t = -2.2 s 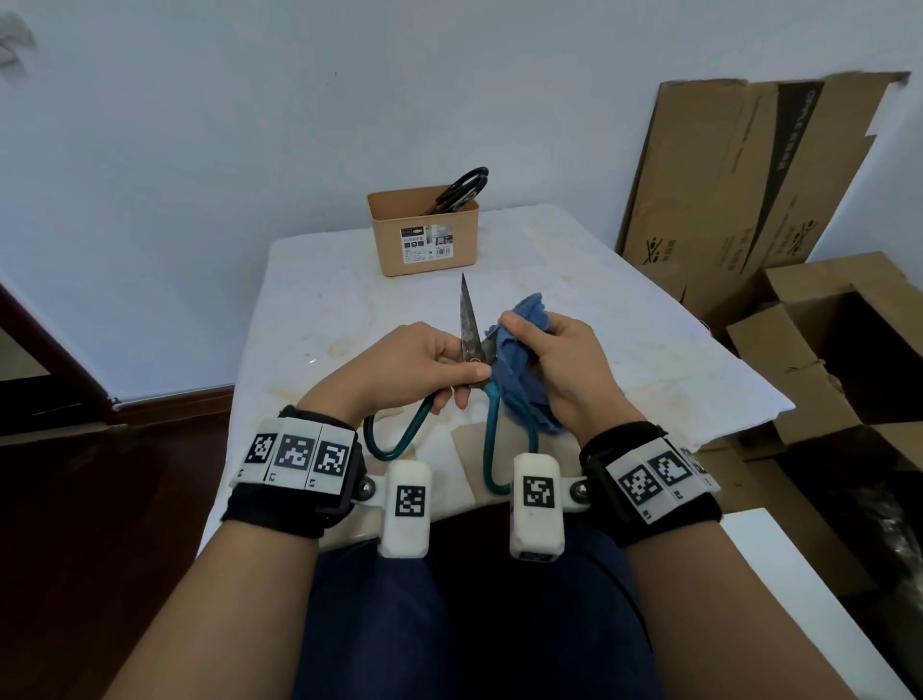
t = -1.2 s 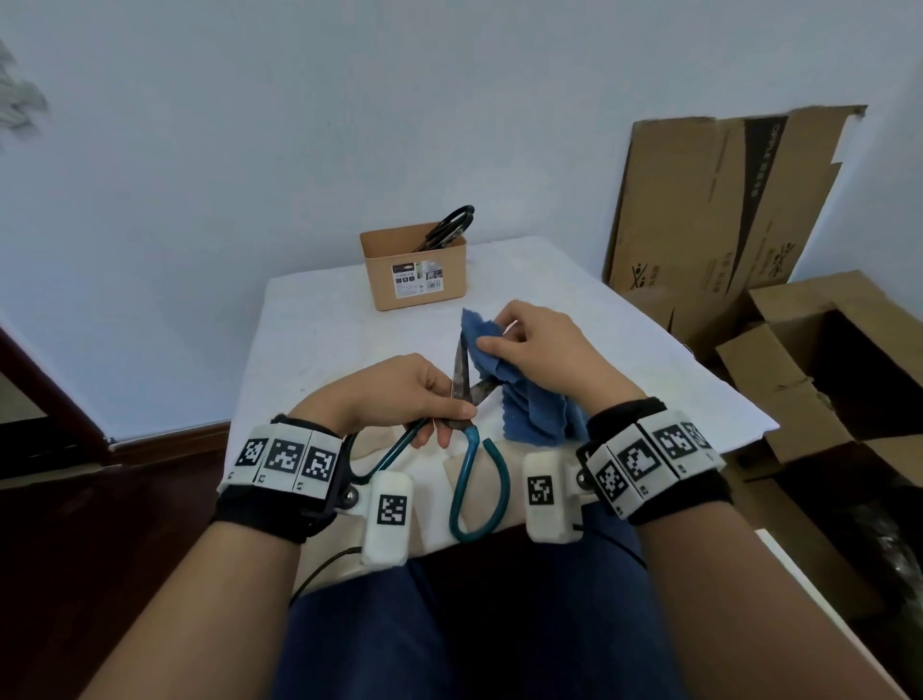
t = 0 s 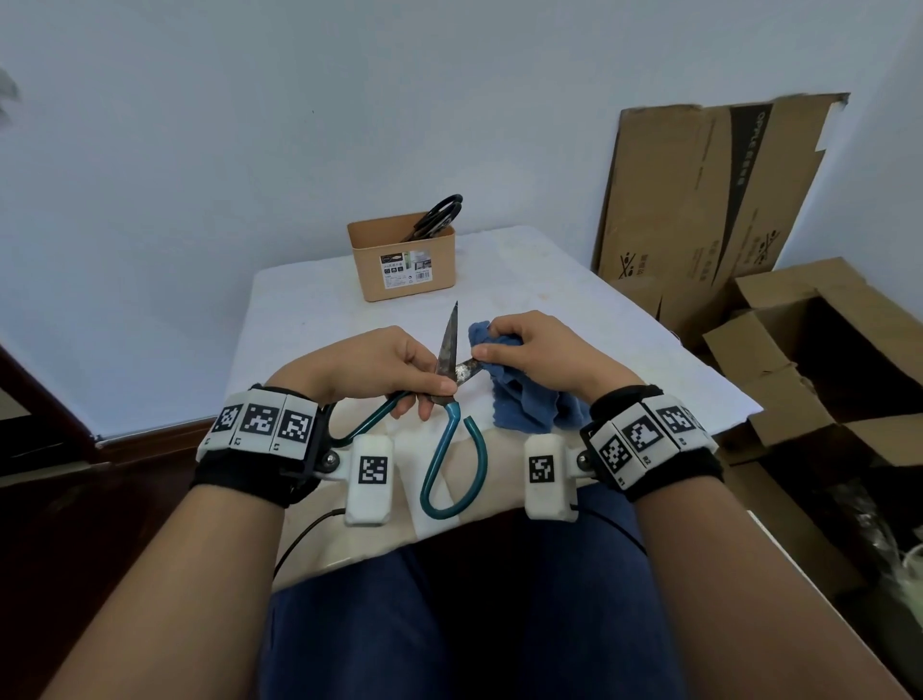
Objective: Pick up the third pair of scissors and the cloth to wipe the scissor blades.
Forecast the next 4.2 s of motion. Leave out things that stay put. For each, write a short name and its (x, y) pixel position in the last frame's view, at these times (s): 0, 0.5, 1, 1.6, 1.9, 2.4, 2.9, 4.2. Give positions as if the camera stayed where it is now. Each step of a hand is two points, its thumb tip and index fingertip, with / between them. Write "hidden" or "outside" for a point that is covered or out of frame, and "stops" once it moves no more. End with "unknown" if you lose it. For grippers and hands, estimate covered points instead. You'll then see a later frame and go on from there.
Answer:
teal-handled scissors: (446, 391) (421, 385) (441, 380) (474, 368) (471, 353) (432, 344) (373, 334) (377, 343)
blue cloth: (522, 391) (536, 381) (508, 374) (526, 381) (524, 383) (510, 375) (493, 298) (508, 353)
left hand: (460, 387)/(432, 411) (435, 382)/(411, 406) (453, 374)/(443, 399) (410, 310)/(427, 325) (441, 366)/(452, 378) (430, 342)/(440, 346) (371, 330)/(381, 334) (378, 343)/(387, 348)
right hand: (474, 348)/(499, 360) (517, 312)/(536, 334) (501, 308)/(500, 345) (530, 325)/(520, 342) (537, 320)/(524, 342) (508, 317)/(501, 338) (538, 232)/(531, 225) (492, 310)/(496, 326)

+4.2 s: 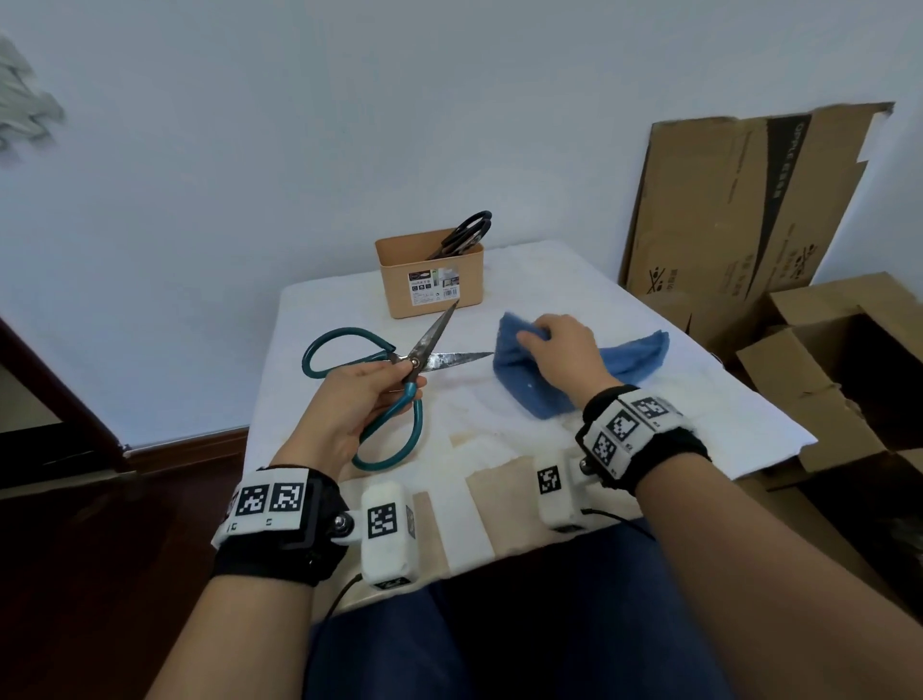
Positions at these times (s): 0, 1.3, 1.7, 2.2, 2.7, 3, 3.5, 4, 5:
teal-handled scissors: (408, 365) (450, 366) (463, 368) (448, 374) (452, 369) (465, 371) stops
blue cloth: (541, 375) (576, 366) (586, 367) (544, 368) (584, 370) (591, 370) (590, 371) (525, 398) (517, 396)
left hand: (409, 365)/(418, 370) (455, 371)/(465, 370) (465, 372)/(474, 376) (447, 374)/(460, 383) (451, 371)/(463, 377) (465, 374)/(476, 378) stops
right hand: (524, 331)/(529, 348) (467, 347)/(504, 377) (491, 326)/(505, 366) (562, 311)/(556, 318) (470, 355)/(469, 355) (475, 346)/(502, 361) (480, 345)/(511, 376) (504, 327)/(514, 368) (487, 346)/(491, 345)

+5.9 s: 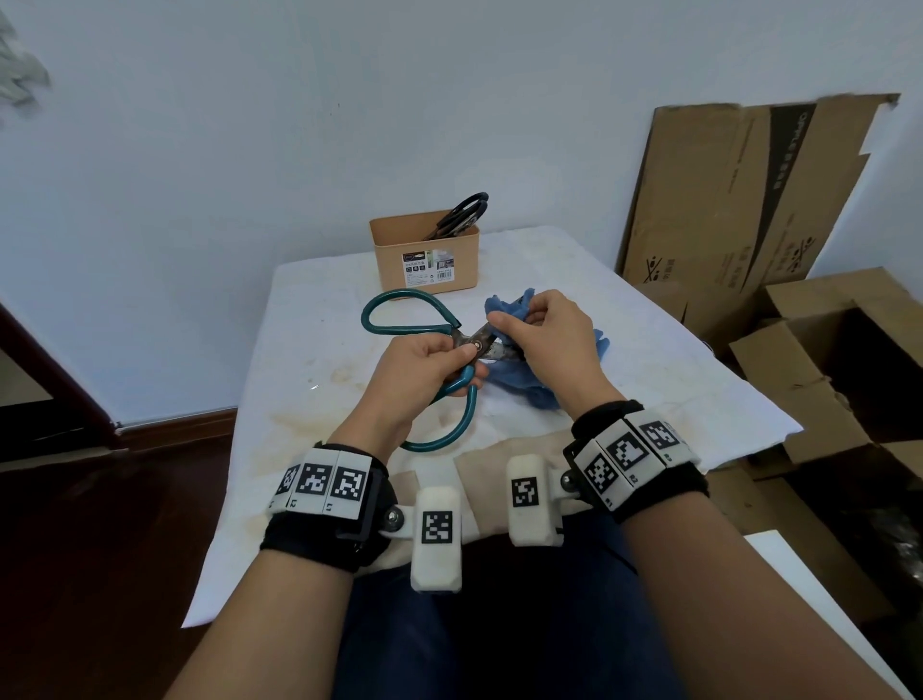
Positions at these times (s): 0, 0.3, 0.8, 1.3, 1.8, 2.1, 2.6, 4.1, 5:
blue cloth: (519, 368) (522, 361) (525, 359) (525, 359) (524, 369) (528, 370) (539, 358) (536, 385) (535, 374)
right hand: (494, 309)/(520, 313) (513, 294)/(524, 312) (536, 296)/(533, 317) (539, 297)/(527, 308) (521, 309)/(537, 302) (534, 310)/(554, 297) (558, 305)/(564, 291) (506, 344)/(521, 360) (532, 325)/(528, 346)

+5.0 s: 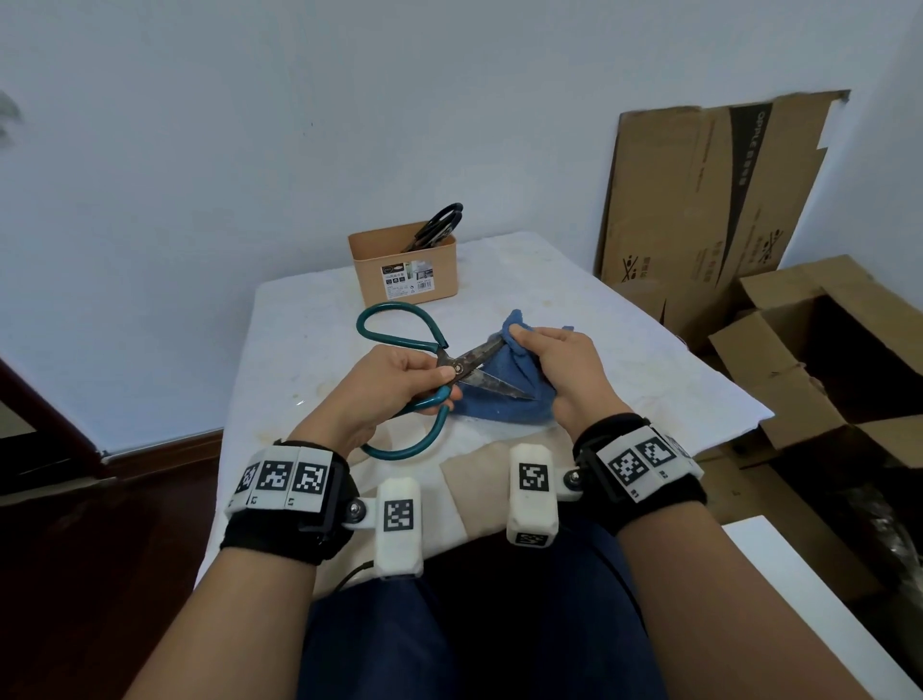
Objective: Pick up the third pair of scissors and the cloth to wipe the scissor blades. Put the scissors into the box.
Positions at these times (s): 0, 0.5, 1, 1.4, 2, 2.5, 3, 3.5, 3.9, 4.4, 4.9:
teal-handled scissors: (450, 367) (429, 364) (443, 361) (442, 360) (430, 341) (448, 358) (415, 320) (400, 288) (412, 276) (443, 280) (445, 272)
blue cloth: (512, 377) (530, 351) (508, 377) (514, 374) (513, 360) (525, 371) (532, 363) (516, 368) stops
left hand: (449, 370)/(458, 381) (427, 364)/(431, 376) (443, 364)/(446, 371) (443, 364)/(446, 374) (431, 341)/(439, 350) (448, 362)/(454, 370) (411, 325)/(429, 327) (410, 278)/(437, 305) (423, 261)/(436, 297) (426, 309)/(436, 296) (429, 324)/(436, 309)
right hand: (509, 330)/(506, 351) (566, 287)/(545, 309) (469, 349)/(479, 358) (487, 339)/(493, 354) (508, 310)/(501, 333) (518, 329)/(518, 339) (546, 295)/(554, 309) (515, 255)/(537, 240) (455, 283)/(457, 279) (481, 300)/(485, 279) (471, 299)/(480, 269)

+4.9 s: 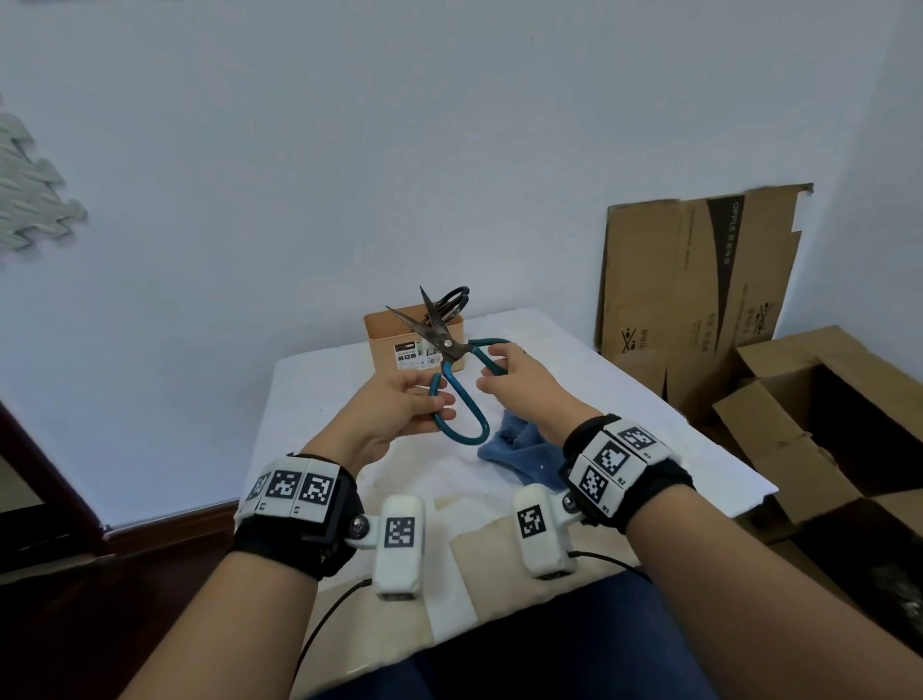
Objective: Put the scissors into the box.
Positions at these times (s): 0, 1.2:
teal-handled scissors: (454, 354) (417, 302)
left hand: (439, 402)/(446, 387) (390, 330)/(397, 333)
right hand: (478, 378)/(486, 350) (465, 300)/(451, 298)

